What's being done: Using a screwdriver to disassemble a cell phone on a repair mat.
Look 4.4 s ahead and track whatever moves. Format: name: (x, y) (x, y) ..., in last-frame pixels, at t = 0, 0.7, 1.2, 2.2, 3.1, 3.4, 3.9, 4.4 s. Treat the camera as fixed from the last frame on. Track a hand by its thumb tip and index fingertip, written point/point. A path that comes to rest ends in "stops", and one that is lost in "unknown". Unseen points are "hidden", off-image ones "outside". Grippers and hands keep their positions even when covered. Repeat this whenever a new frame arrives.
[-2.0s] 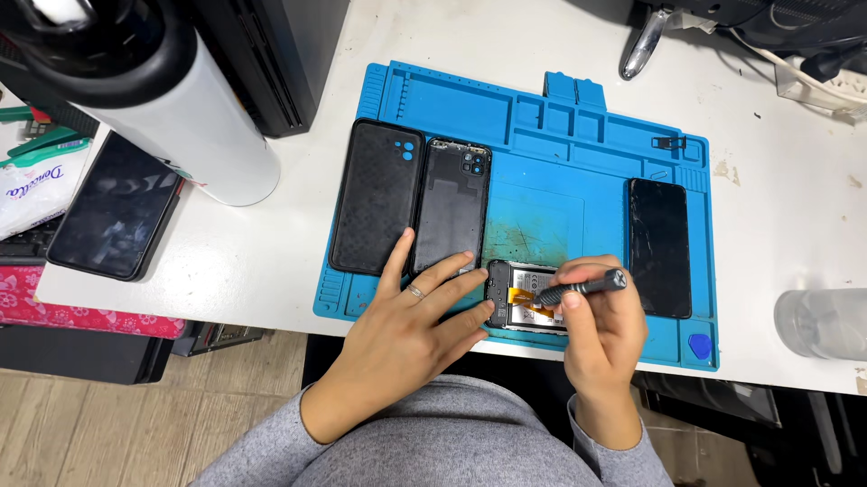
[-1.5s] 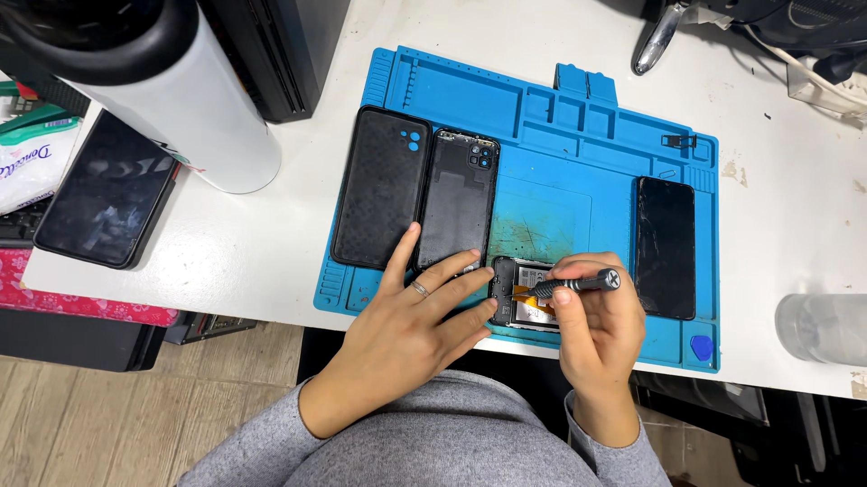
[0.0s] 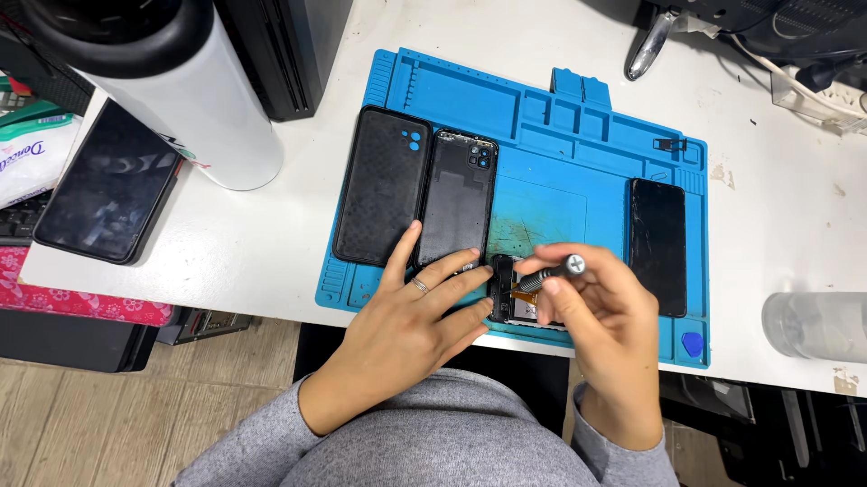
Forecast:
gray metal precision screwdriver: (549, 275) (560, 286) (552, 284) (544, 286) (563, 285) (595, 287) (580, 313) (579, 311)
right hand: (548, 278)/(540, 257) (521, 289)/(531, 291) (518, 293)/(538, 283) (531, 299)/(517, 279) (556, 294)/(543, 280) (565, 296)/(584, 267) (560, 314)/(566, 303) (560, 313)/(566, 301)

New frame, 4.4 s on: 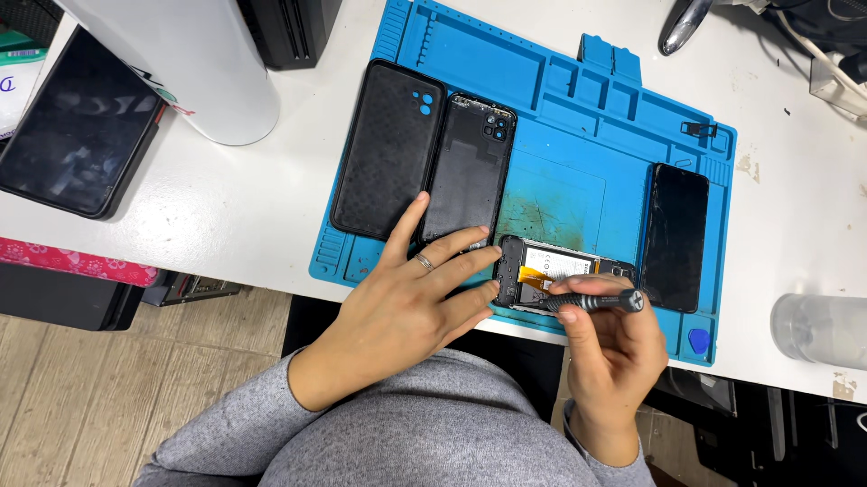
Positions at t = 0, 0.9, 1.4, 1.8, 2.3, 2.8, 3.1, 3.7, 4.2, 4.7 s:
gray metal precision screwdriver: (591, 302) (574, 296) (564, 317) (574, 302) (568, 314) (584, 301) (565, 305) (578, 289) (561, 310) (564, 301)
right hand: (570, 302)/(577, 290) (566, 294)/(553, 262) (550, 314)/(551, 306) (571, 305)/(580, 296) (564, 310)/(546, 301) (547, 296)/(581, 293) (554, 313)/(553, 300) (573, 296)/(590, 281) (557, 317)/(565, 294) (574, 306)/(548, 291)

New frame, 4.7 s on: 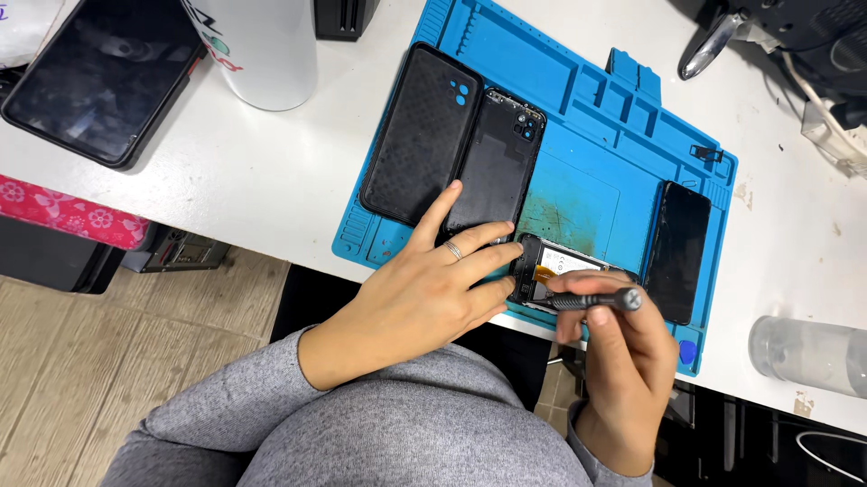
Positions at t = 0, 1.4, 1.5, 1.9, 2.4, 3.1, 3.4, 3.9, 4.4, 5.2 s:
gray metal precision screwdriver: (588, 300) (591, 314) (600, 323) (600, 321) (609, 340) (602, 341) (627, 351) (680, 328) stops
left hand: (511, 295)/(506, 284) (503, 304)/(502, 289) (505, 303)/(504, 285) (511, 304)/(509, 285) (512, 304)/(510, 287) (516, 306)/(516, 289) (523, 304)/(524, 296) (543, 313)/(525, 318) (556, 290)/(562, 286) (597, 74)/(585, 81)
right hand: (599, 305)/(572, 290) (580, 315)/(568, 306) (559, 317)/(567, 311) (573, 324)/(579, 318) (589, 331)/(573, 333) (583, 333)/(585, 331) (615, 350)/(616, 340) (682, 329)/(687, 325) stops

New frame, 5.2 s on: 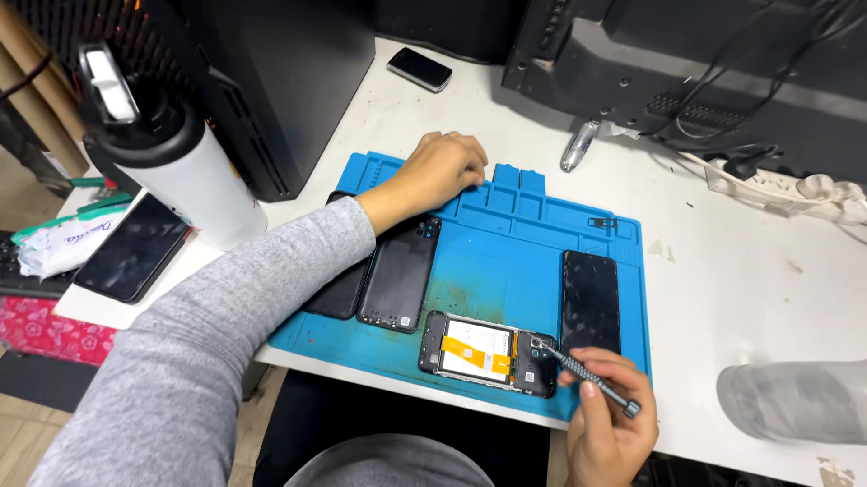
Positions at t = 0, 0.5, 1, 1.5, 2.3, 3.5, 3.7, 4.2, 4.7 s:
gray metal precision screwdriver: (592, 377) (587, 360) (555, 343) (477, 346) (480, 346) (440, 346) (431, 347) (424, 352) (429, 344)
left hand: (481, 181)/(475, 187) (415, 311)/(419, 297) (389, 356)/(400, 314) (392, 366)/(395, 367) (380, 365)/(380, 374) (384, 358)/(383, 364) stops
right hand: (587, 380)/(592, 371) (578, 361)/(598, 346) (563, 342)/(556, 332) (465, 352)/(471, 340) (468, 352)/(475, 338) (434, 355)/(423, 336) (423, 348)/(418, 330) (419, 352)/(417, 357) (421, 347)/(414, 328)

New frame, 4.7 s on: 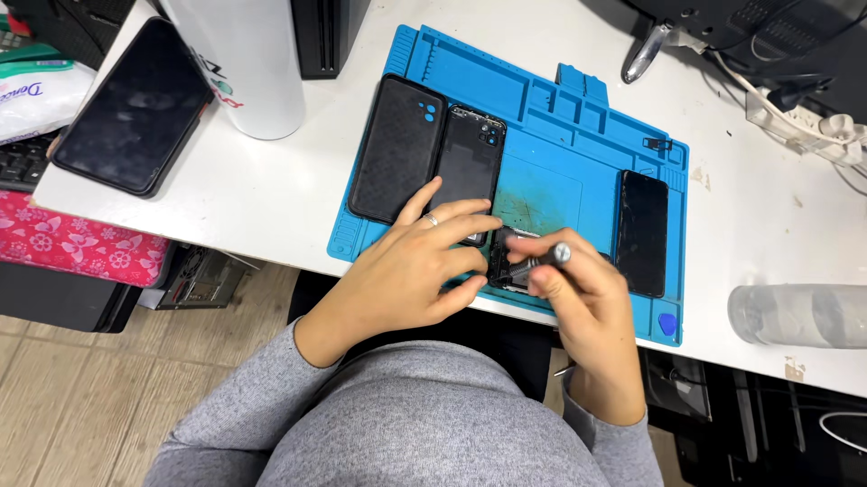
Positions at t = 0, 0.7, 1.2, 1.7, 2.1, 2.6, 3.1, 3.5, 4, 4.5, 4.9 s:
gray metal precision screwdriver: (536, 261) (541, 275) (552, 288) (548, 275) (541, 272) (549, 272) (546, 261) (549, 267) stops
right hand: (536, 264)/(511, 244) (520, 284)/(539, 273) (523, 279)/(525, 275) (528, 273)/(522, 273) (535, 277)/(528, 270) (541, 276)/(522, 271) (538, 268)/(524, 259) (529, 269)/(535, 258) (536, 268)/(547, 260) (528, 265)/(536, 262) (531, 265)/(527, 262)

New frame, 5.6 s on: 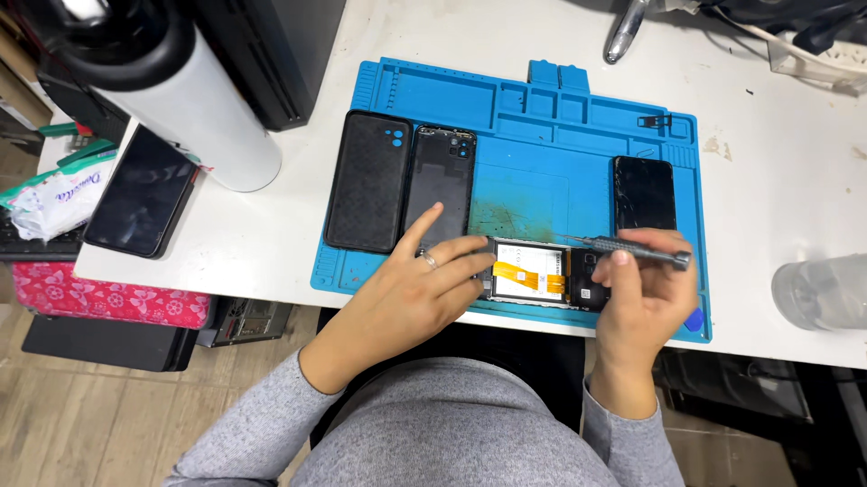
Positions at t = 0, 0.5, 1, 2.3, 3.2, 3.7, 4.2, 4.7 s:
gray metal precision screwdriver: (630, 250) (631, 251) (628, 251) (606, 261) (610, 258) (627, 254) (553, 272) (552, 262)
left hand: (482, 286)/(472, 292) (488, 294)/(482, 296) (480, 284)/(463, 299) (502, 87)/(522, 52) (499, 85)/(510, 69) (446, 279)/(452, 218) (450, 296)/(450, 260) (447, 287)/(439, 265)
right hand: (621, 246)/(630, 241) (622, 248)/(624, 242) (618, 250)/(624, 242) (600, 262)/(603, 248) (601, 260)/(601, 248) (618, 254)/(623, 243) (545, 276)/(546, 263) (544, 266)/(545, 254)

